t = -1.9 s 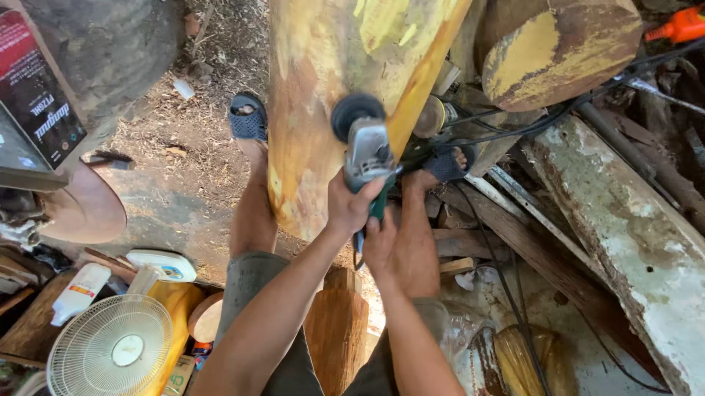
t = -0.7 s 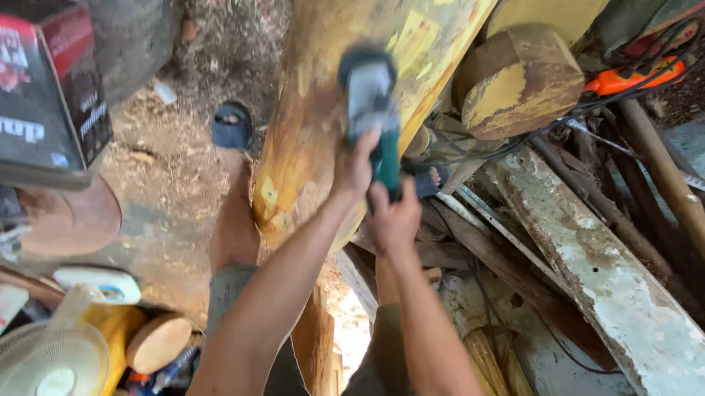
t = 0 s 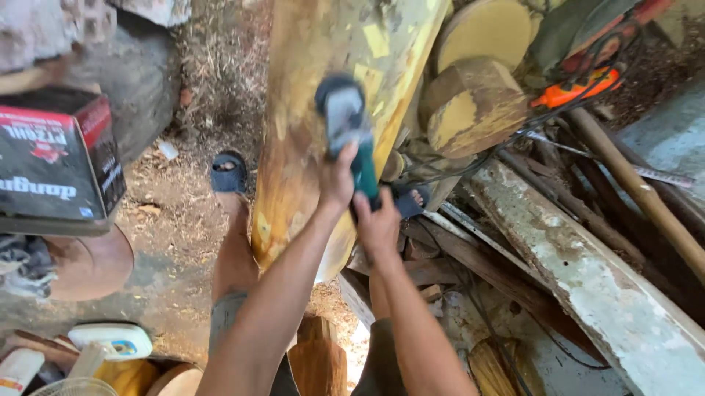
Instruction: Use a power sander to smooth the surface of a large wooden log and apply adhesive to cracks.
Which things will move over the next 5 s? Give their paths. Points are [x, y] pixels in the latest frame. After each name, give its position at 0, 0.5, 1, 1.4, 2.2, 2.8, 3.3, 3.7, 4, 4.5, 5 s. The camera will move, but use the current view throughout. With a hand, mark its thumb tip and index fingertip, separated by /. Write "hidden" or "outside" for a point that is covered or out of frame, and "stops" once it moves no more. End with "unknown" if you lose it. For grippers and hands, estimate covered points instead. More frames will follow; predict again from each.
green and silver angle grinder sander: [349, 132] [339, 153] [420, 212] [397, 108] [377, 68] [377, 65] [389, 113] [383, 72] [381, 66] [391, 59] [382, 66]
left hand: [351, 145]/[358, 140] [346, 164]/[340, 149] [442, 237]/[428, 224] [415, 118]/[408, 119] [384, 79]/[383, 82] [382, 79]/[381, 84] [406, 118]/[401, 119] [393, 75]/[388, 81] [391, 74]/[389, 85] [400, 67]/[397, 78] [396, 71]/[398, 82]
right hand: [356, 195]/[369, 193] [345, 215]/[358, 207] [405, 259]/[413, 232] [383, 160]/[391, 145] [371, 113]/[385, 103] [372, 108]/[388, 100] [378, 156]/[386, 141] [376, 116]/[380, 117] [379, 110]/[386, 113] [386, 104]/[392, 111] [375, 114]/[388, 113]

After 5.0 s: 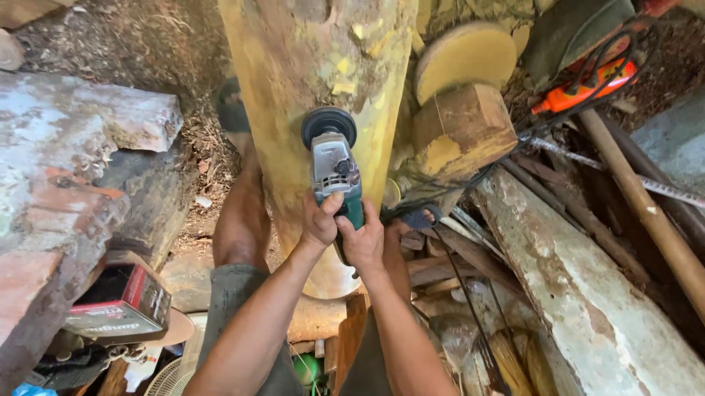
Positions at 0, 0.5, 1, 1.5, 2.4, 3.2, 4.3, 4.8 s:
green and silver angle grinder sander: [335, 173] [340, 172] [338, 171] [336, 175] [382, 210] [345, 179] [335, 190] [357, 162]
left hand: [339, 195]/[350, 185] [340, 196]/[349, 186] [340, 195]/[349, 182] [339, 192]/[350, 184] [384, 243]/[380, 212] [352, 201]/[355, 188] [339, 213]/[345, 202] [365, 184]/[361, 170]
right hand: [334, 217]/[353, 198] [337, 218]/[357, 200] [337, 217]/[355, 202] [338, 216]/[357, 196] [372, 246]/[377, 226] [348, 220]/[358, 194] [336, 234]/[355, 211] [363, 199]/[369, 182]

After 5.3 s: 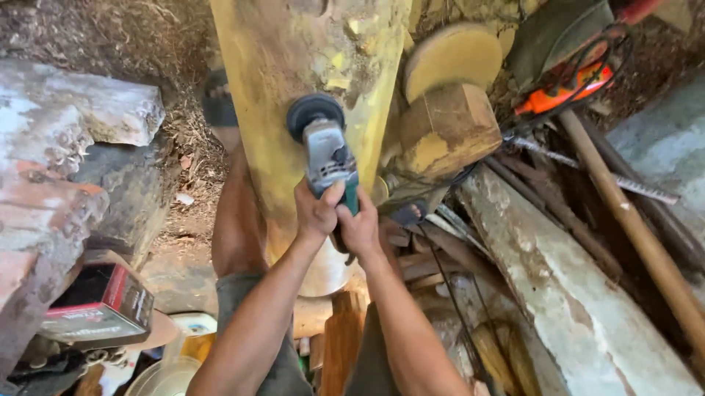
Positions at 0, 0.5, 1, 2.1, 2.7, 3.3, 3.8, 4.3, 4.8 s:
green and silver angle grinder sander: [329, 162] [333, 152] [335, 176] [338, 176] [329, 151] [347, 182] [331, 184] [353, 153] [360, 159]
left hand: [339, 178]/[337, 167] [343, 176]/[340, 165] [345, 195]/[341, 184] [354, 196]/[346, 185] [340, 170]/[343, 161] [359, 204]/[351, 190] [348, 205]/[341, 191] [376, 180]/[365, 163] [379, 186]/[372, 173]
right hand: [335, 204]/[340, 185] [333, 199]/[342, 185] [340, 217]/[342, 198] [345, 216]/[345, 199] [339, 198]/[349, 178] [349, 219]/[354, 201] [339, 222]/[341, 205] [361, 185]/[356, 182] [361, 198]/[358, 190]

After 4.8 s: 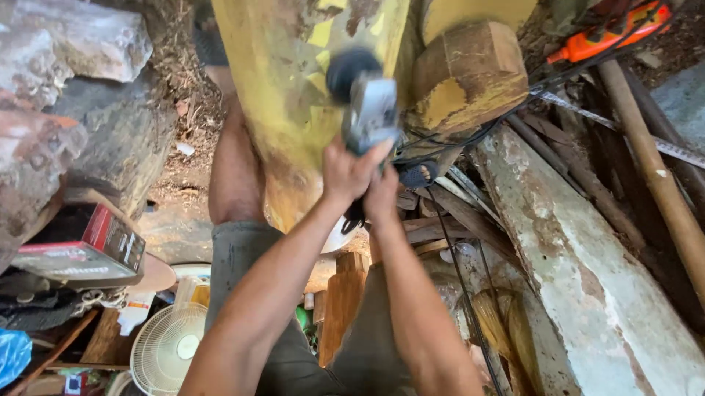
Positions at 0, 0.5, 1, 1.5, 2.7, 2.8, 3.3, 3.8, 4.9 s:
green and silver angle grinder sander: [370, 118] [353, 165] [347, 149] [340, 136] [328, 122] [316, 123] [315, 67] [381, 72] [347, 52]
left hand: [387, 144]/[382, 132] [357, 186]/[356, 170] [354, 170]/[354, 155] [348, 159]/[350, 149] [337, 149]/[343, 142] [322, 153]/[334, 144] [312, 103]/[328, 96] [395, 96]/[386, 87] [364, 73]/[354, 81]
right hand: [370, 162]/[368, 155] [350, 203]/[361, 183] [352, 190]/[362, 172] [344, 183]/[358, 160] [335, 169]/[358, 145] [324, 176]/[353, 152] [319, 129]/[350, 105] [381, 128]/[377, 116] [348, 123]/[357, 101]

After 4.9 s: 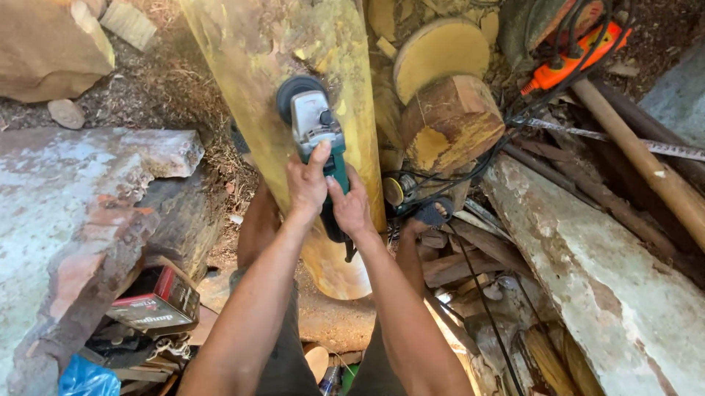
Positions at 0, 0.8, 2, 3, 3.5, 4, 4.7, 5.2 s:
green and silver angle grinder sander: [316, 130] [319, 157] [309, 174] [322, 168] [328, 166] [307, 174] [277, 97] [321, 227]
left hand: [324, 144]/[326, 148] [326, 175]/[327, 167] [313, 187]/[322, 180] [323, 179]/[328, 172] [334, 181]/[337, 174] [309, 188]/[319, 179] [278, 117]/[296, 115] [322, 245]/[326, 230]
right hand: [328, 179]/[336, 161] [329, 202]/[342, 181] [326, 213]/[334, 198] [339, 207]/[349, 187] [346, 204]/[353, 185] [322, 214]/[335, 195] [297, 152]/[320, 135] [325, 263]/[334, 244]

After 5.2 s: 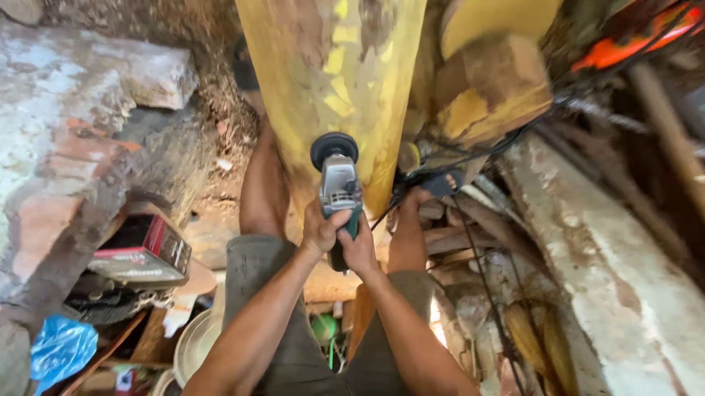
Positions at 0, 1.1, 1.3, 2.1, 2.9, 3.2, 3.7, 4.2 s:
green and silver angle grinder sander: [340, 189] [291, 112] [314, 77] [278, 187] [369, 128] [407, 78] [432, 68] [427, 66]
large yellowish wooden log: [331, 55] [331, 55] [331, 55] [319, 57] [373, 65] stops
left hand: [346, 211]/[347, 193] [271, 130]/[295, 117] [300, 97]/[315, 78] [278, 209]/[269, 170] [394, 151]/[374, 145] [439, 107]/[399, 113] [478, 93]/[440, 96] [462, 95]/[427, 96]
right hand: [339, 229]/[348, 208] [297, 172]/[332, 143] [316, 143]/[352, 114] [353, 177]/[382, 155] [355, 180]/[359, 156] [390, 136]/[379, 122] [416, 123]/[395, 111] [411, 121]/[396, 105]

